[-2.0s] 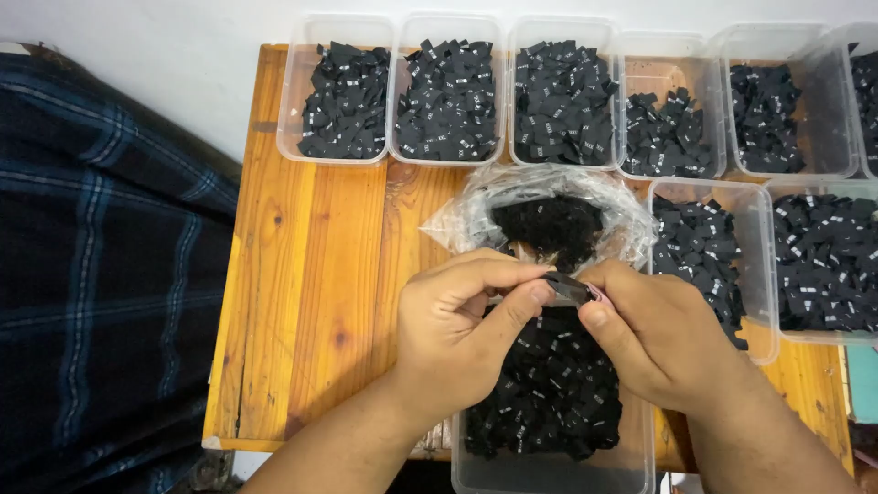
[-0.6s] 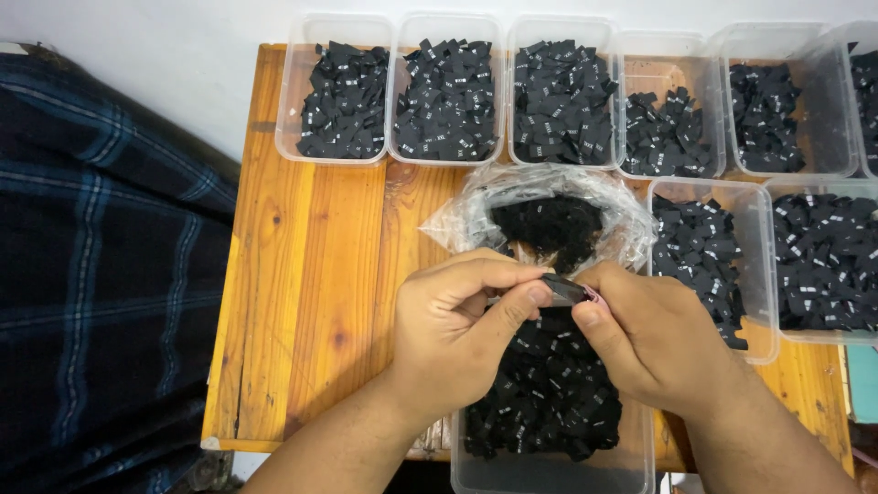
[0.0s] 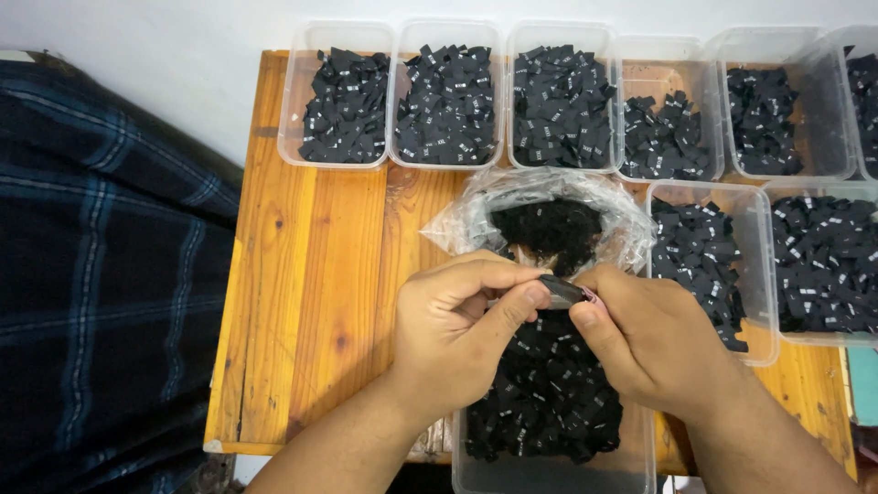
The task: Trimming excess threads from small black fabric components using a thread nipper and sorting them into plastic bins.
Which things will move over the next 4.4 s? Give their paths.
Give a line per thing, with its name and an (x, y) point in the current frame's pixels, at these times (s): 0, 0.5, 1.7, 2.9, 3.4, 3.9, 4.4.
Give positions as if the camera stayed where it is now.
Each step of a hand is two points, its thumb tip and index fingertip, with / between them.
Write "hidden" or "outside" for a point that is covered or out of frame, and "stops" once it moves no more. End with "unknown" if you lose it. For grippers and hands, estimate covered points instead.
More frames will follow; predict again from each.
pink-handled thread nipper: (583, 294) (588, 294) (581, 296) (602, 276) (621, 270) (647, 297) (644, 300)
small black fabric label: (542, 280) (545, 282) (543, 284) (528, 267) (518, 271) (549, 287) (563, 297)
left hand: (543, 288)/(547, 284) (543, 291)/(549, 284) (551, 295)/(552, 298) (531, 276)/(534, 260) (534, 278)/(536, 263) (557, 299)/(550, 278) (568, 306)/(569, 287)
right hand: (583, 307)/(587, 320) (587, 308)/(580, 307) (580, 310)/(586, 320) (578, 298)/(581, 261) (597, 285)/(590, 243) (582, 307)/(577, 291) (581, 304)/(579, 309)

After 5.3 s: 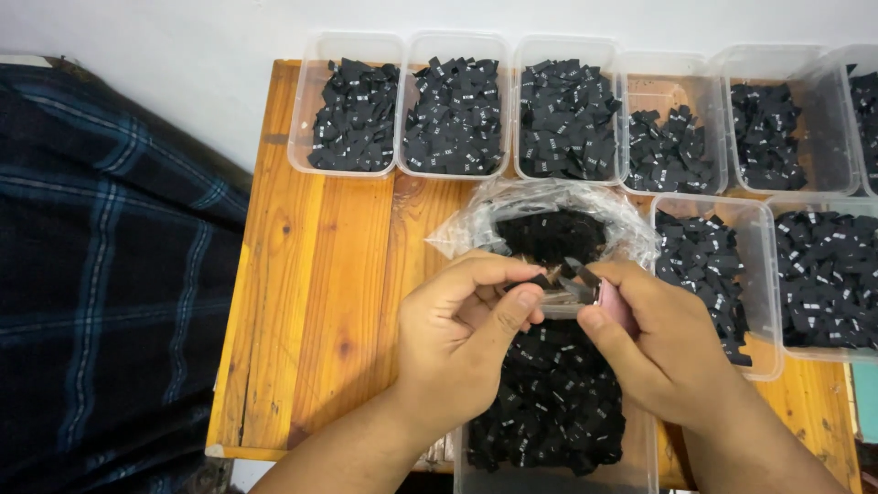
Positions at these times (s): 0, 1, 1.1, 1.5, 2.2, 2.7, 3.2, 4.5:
pink-handled thread nipper: (604, 292) (602, 297) (602, 297) (598, 305) (587, 320) stops
small black fabric label: (535, 281) (547, 288) (547, 288) (544, 286) (553, 302) stops
left hand: (535, 293)/(538, 277) (537, 296)/(542, 299) (539, 294)/(544, 300) (541, 298)/(539, 289) (551, 309)/(555, 303) stops
right hand: (591, 310)/(581, 285) (592, 315)/(582, 287) (590, 316)/(581, 287) (604, 319)/(575, 303) (584, 338)/(572, 325) (588, 330)/(564, 328) stops

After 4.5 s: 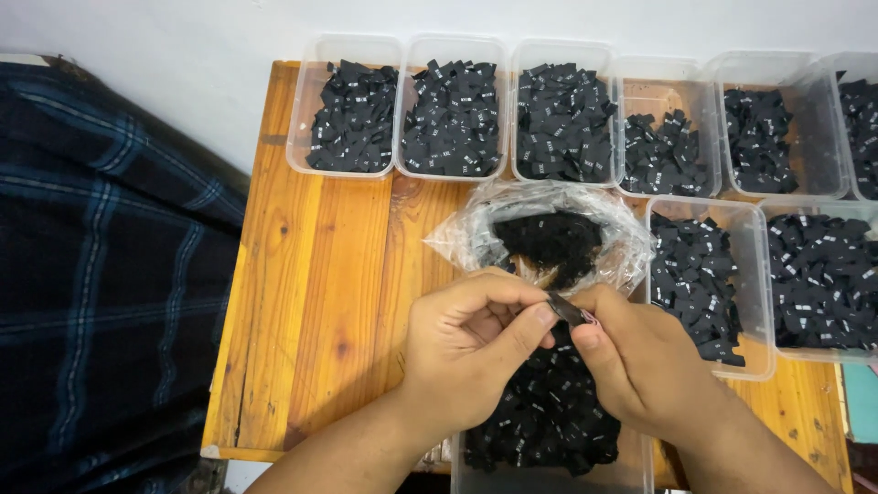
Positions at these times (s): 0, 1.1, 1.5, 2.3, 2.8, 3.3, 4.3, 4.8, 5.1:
pink-handled thread nipper: (583, 316) (602, 305) (593, 308) (632, 292) (741, 267) (733, 253) (620, 293) (629, 327) (638, 336)
small black fabric label: (550, 302) (553, 299) (554, 295) (567, 300) (674, 268) hidden hidden hidden hidden
left hand: (550, 312)/(553, 309) (551, 310)/(555, 297) (550, 307)/(553, 295) (539, 320)/(584, 286) (571, 326)/(583, 303) (530, 367)/(575, 360) (547, 359)/(570, 356) (560, 330)/(557, 341) (570, 328)/(563, 333)
right hand: (582, 329)/(565, 328) (610, 315)/(582, 312) (597, 322)/(578, 320) (588, 301)/(591, 305) (685, 262)/(689, 289) (689, 254)/(714, 283) (589, 303)/(587, 277) (605, 330)/(583, 313) (597, 342)/(591, 327)

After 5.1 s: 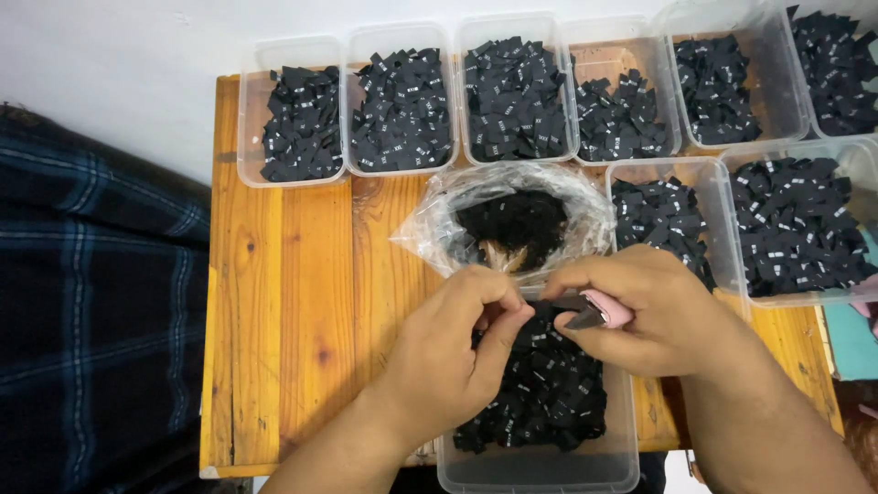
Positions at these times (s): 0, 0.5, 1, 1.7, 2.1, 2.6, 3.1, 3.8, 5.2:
pink-handled thread nipper: (597, 309) (596, 305) (560, 288) (547, 302) (546, 303) (545, 305) (545, 301) (574, 278) (546, 299)
small black XL fabric label: (527, 305) (536, 302) (505, 283) (503, 294) (502, 295) (500, 296) (501, 292) (501, 281) (502, 291)
left hand: (520, 311)/(516, 318) (537, 312)/(541, 294) (495, 293)/(498, 280) (501, 301)/(502, 294) (502, 303)/(504, 299) (499, 305)/(498, 302) (501, 303)/(500, 299) (500, 296)/(501, 274) (506, 301)/(507, 295)
right hand: (557, 320)/(552, 306) (546, 305)/(549, 306) (559, 304)/(535, 285) (539, 322)/(539, 318) (540, 322)/(559, 329) (541, 321)/(559, 331) (541, 315)/(569, 331) (571, 292)/(545, 279) (540, 318)/(544, 323)

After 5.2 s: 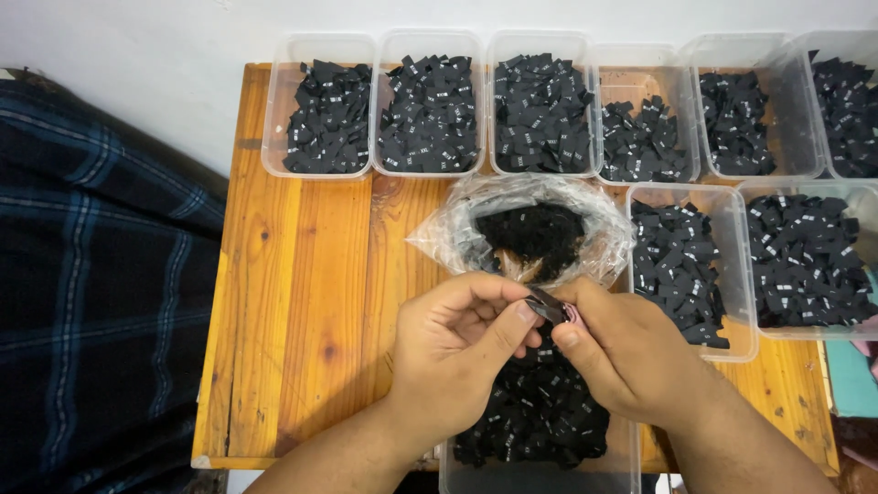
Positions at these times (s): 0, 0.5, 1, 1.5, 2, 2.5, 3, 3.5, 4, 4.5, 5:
pink-handled thread nipper: (565, 312) (566, 312) (566, 313) (565, 313) (565, 313) (565, 313) (563, 313) (573, 306) (583, 286) (608, 266) (603, 272)
small black XL fabric label: (531, 299) (531, 300) (530, 301) (529, 301) (529, 301) (529, 300) (529, 299) (531, 301) (503, 282) (494, 294) (513, 282)
left hand: (534, 309)/(535, 303) (533, 309)/(534, 303) (531, 313)/(533, 306) (531, 313)/(530, 307) (531, 311)/(528, 305) (531, 311)/(531, 308) (530, 311)/(529, 308) (531, 311)/(531, 305) (499, 285)/(506, 277) (494, 297)/(503, 285) (518, 302)/(503, 250)
right hand: (560, 330)/(560, 335) (561, 328)/(567, 341) (562, 330)/(572, 343) (561, 331)/(586, 345) (560, 328)/(585, 344) (559, 328)/(584, 346) (558, 328)/(587, 346) (575, 320)/(572, 327) (577, 303)/(582, 271) (590, 281)/(608, 234) (591, 287)/(589, 214)

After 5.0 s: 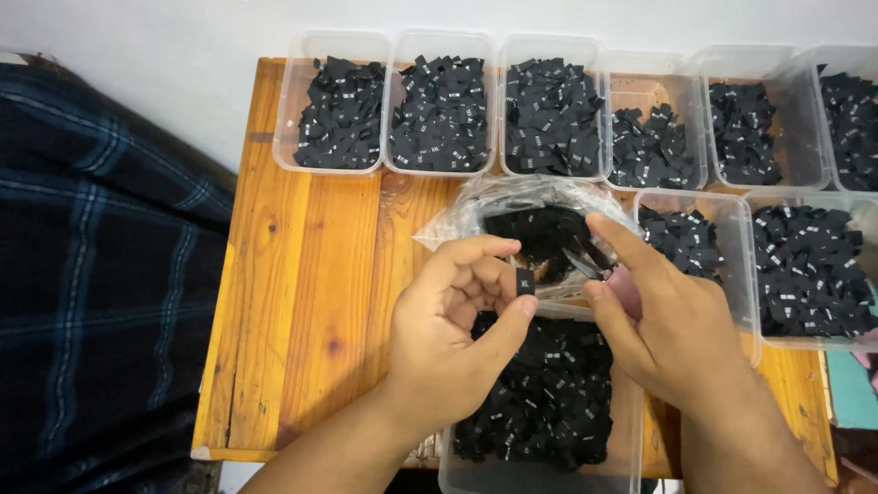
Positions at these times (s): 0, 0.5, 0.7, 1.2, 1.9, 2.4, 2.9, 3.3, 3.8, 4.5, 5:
pink-handled thread nipper: (612, 276) (620, 285) (633, 295) (629, 321) (640, 315) (637, 305) (592, 314) (579, 322) (578, 329) stops
small black XL fabric label: (525, 281) (532, 284) (542, 293) (561, 326) (568, 322) (558, 302) (536, 283) (536, 291) (546, 307) stops
left hand: (530, 301)/(517, 249) (535, 305)/(527, 267) (539, 311)/(533, 253) (557, 339)/(569, 278) (561, 329)/(574, 294) (548, 306)/(558, 293) (535, 299)/(537, 279) (530, 300)/(539, 290) (538, 314)/(546, 304) stops
right hand: (599, 290)/(599, 218) (600, 289)/(601, 261) (590, 291)/(589, 267) (573, 324)/(573, 319) (579, 320)/(580, 323) (589, 309)/(585, 304) (577, 338)/(562, 284) (576, 341)/(552, 299) (576, 343)/(551, 321) (573, 347)/(554, 332) (574, 345)/(548, 325)

